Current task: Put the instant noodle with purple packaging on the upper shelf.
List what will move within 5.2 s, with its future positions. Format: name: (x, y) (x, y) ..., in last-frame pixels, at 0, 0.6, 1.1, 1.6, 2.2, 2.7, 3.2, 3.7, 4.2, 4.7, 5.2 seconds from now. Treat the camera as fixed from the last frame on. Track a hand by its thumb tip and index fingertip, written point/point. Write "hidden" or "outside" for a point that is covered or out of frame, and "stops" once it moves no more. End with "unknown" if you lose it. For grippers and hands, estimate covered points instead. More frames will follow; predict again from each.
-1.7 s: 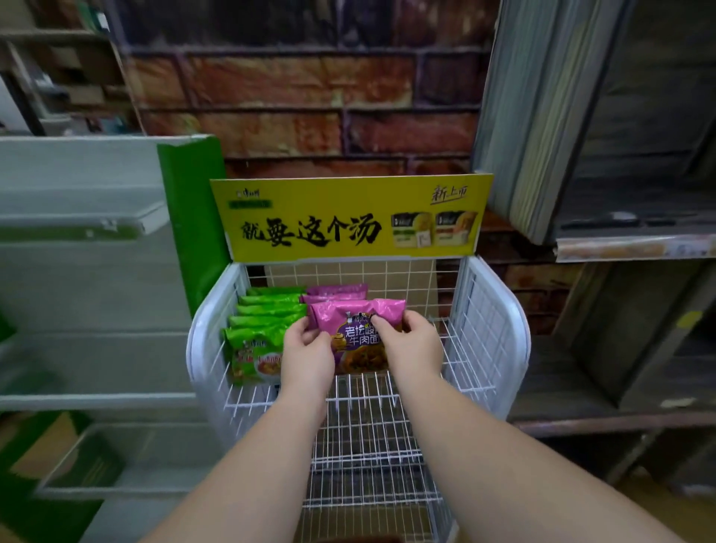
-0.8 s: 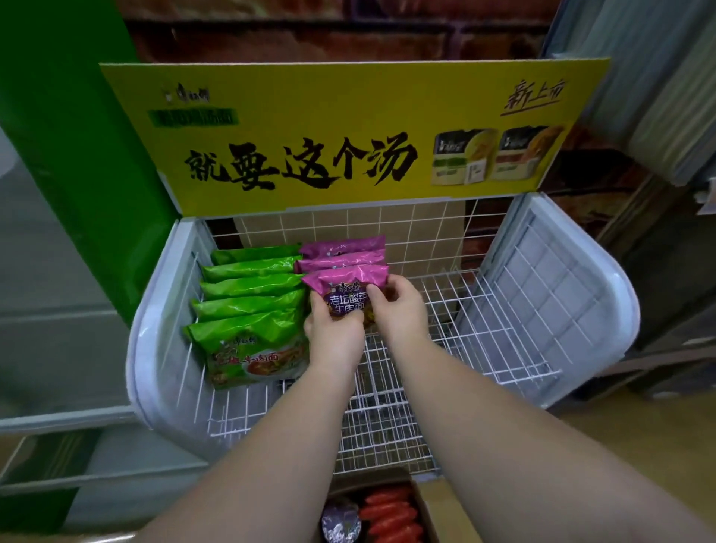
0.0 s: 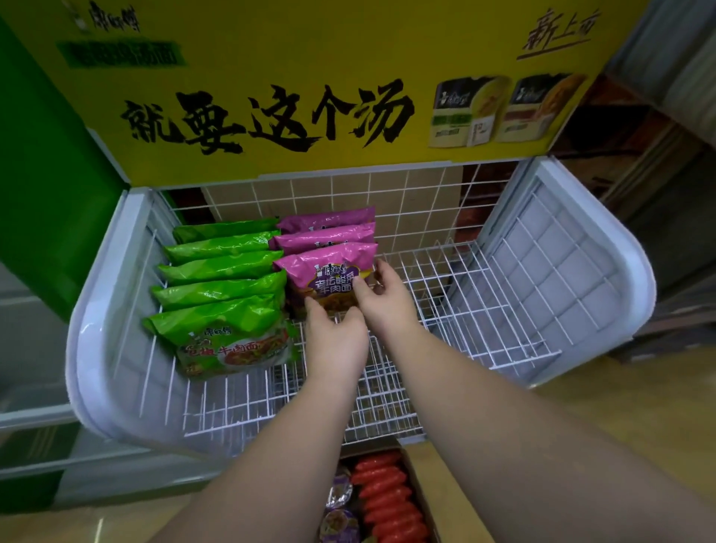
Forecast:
purple instant noodle packet: (329, 278) (322, 254) stops
purple instant noodle packet: hidden outside outside outside outside outside outside outside outside outside (429, 470)
left hand: (357, 307)/(321, 286) (382, 423)/(365, 398) (380, 525)/(371, 501) outside outside outside outside outside outside (410, 532)/(403, 509) (395, 446)/(385, 423)
right hand: (349, 276)/(365, 259) (399, 390)/(399, 366) (399, 525)/(406, 485) outside outside outside outside outside outside (489, 494)/(487, 452) (466, 409)/(456, 382)

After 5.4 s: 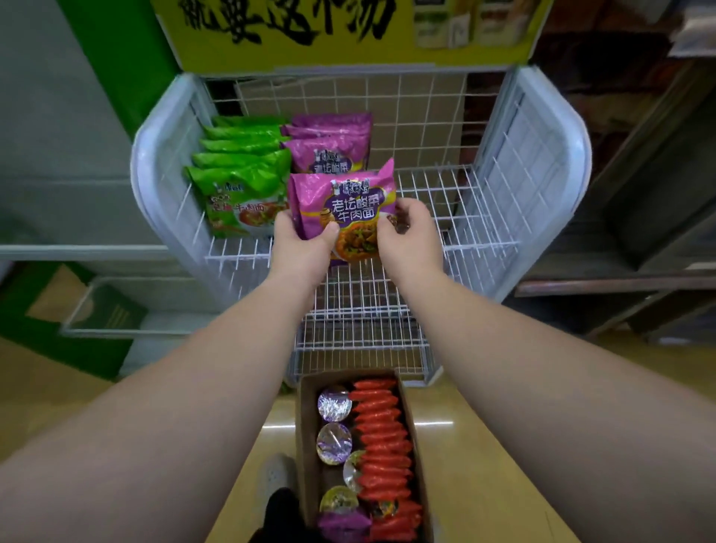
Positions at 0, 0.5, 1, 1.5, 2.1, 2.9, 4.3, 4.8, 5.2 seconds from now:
purple instant noodle packet: (345, 214) (323, 165) (321, 170) (324, 174) (317, 177) (322, 184) stops
left hand: (339, 223)/(318, 215) (324, 188)/(298, 178) (330, 203)/(295, 178) (338, 207)/(290, 181) (334, 223)/(328, 195) (291, 233)/(289, 222) (356, 478)/(355, 488) (350, 522)/(348, 511) (353, 523)/(348, 509)
right hand: (384, 213)/(391, 200) (357, 179)/(369, 171) (348, 186)/(360, 177) (347, 188)/(356, 181) (346, 204)/(363, 192) (362, 276)/(370, 260) (369, 487)/(372, 481) (360, 516)/(361, 505) (359, 510)/(359, 513)

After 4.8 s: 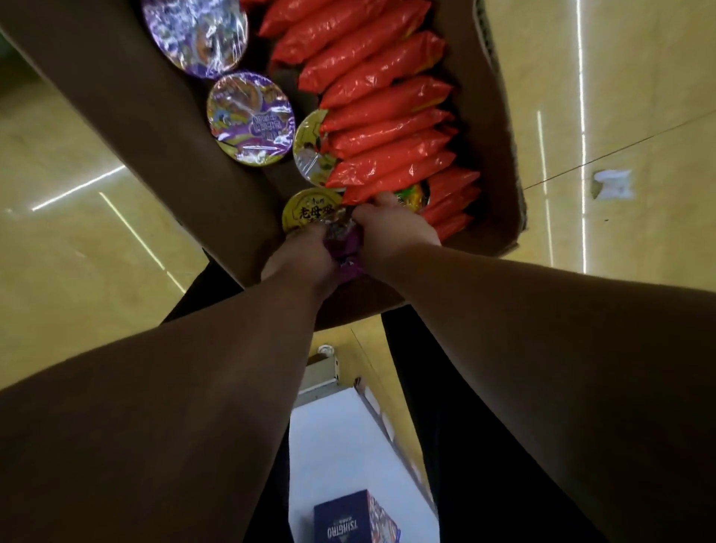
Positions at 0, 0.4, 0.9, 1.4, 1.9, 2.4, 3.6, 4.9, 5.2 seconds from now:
purple instant noodle packet: (345, 241) (343, 242) (336, 149) hidden hidden hidden hidden hidden hidden
left hand: (344, 254)/(334, 233) (352, 254)/(333, 234) (311, 126)/(310, 103) unknown
right hand: (360, 242)/(355, 221) (354, 233)/(358, 238) (380, 85)/(373, 93) unknown

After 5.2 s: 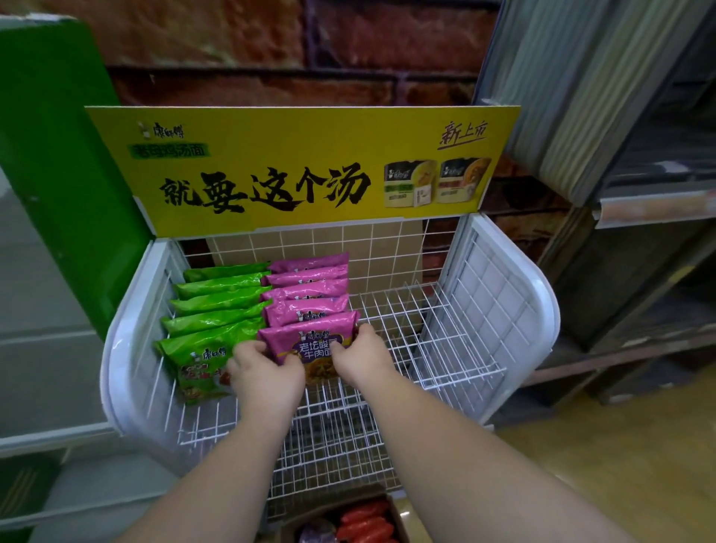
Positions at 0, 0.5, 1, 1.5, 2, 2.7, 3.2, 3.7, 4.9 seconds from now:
purple instant noodle packet: (312, 347) (310, 344) (309, 333) stops
left hand: (294, 359)/(273, 355) (334, 378)/(323, 369) (379, 452)/(368, 427) outside/(353, 528) outside outside unknown
right hand: (333, 341)/(350, 337) (353, 365)/(371, 346) (397, 432)/(405, 412) (398, 533)/(406, 499) outside outside unknown

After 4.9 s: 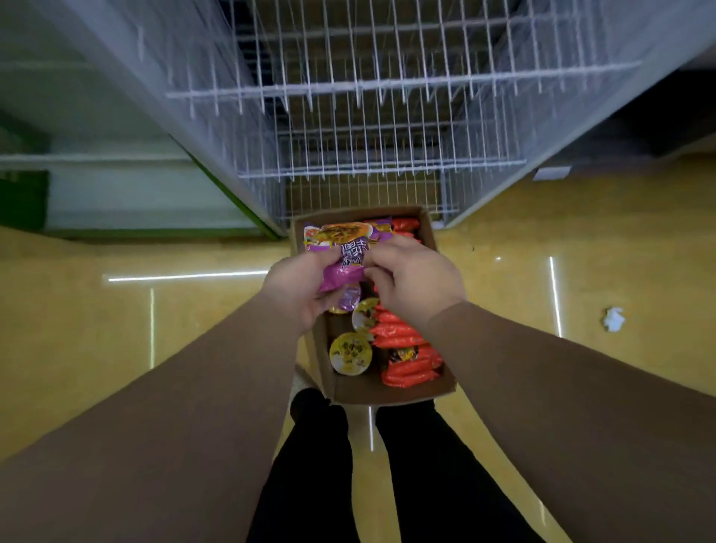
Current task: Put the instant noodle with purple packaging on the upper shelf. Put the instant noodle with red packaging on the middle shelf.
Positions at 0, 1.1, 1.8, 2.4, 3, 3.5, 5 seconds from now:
purple instant noodle packet: (346, 253) hidden hidden hidden outside hidden hidden

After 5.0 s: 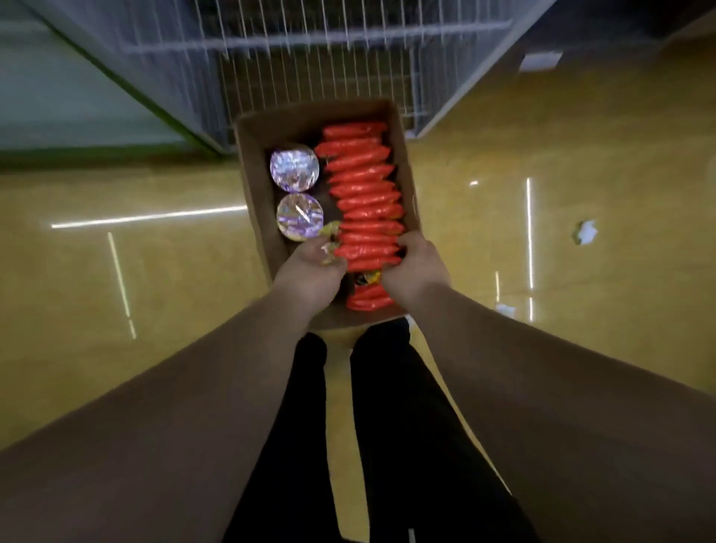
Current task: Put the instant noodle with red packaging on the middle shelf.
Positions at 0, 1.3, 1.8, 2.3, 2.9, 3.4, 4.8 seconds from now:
red instant noodle packet: (371, 264) (363, 271) (320, 234) (326, 190) (310, 140) (306, 133) outside
left hand: (351, 257)/(345, 240) (345, 273)/(351, 277) (341, 245)/(342, 251) (266, 171)/(253, 179) (271, 120)/(277, 128) (270, 110)/(285, 121) outside
right hand: (382, 257)/(388, 243) (388, 270)/(391, 259) (349, 207)/(376, 208) (344, 199)/(359, 174) (339, 133)/(335, 119) (331, 121)/(335, 121) outside

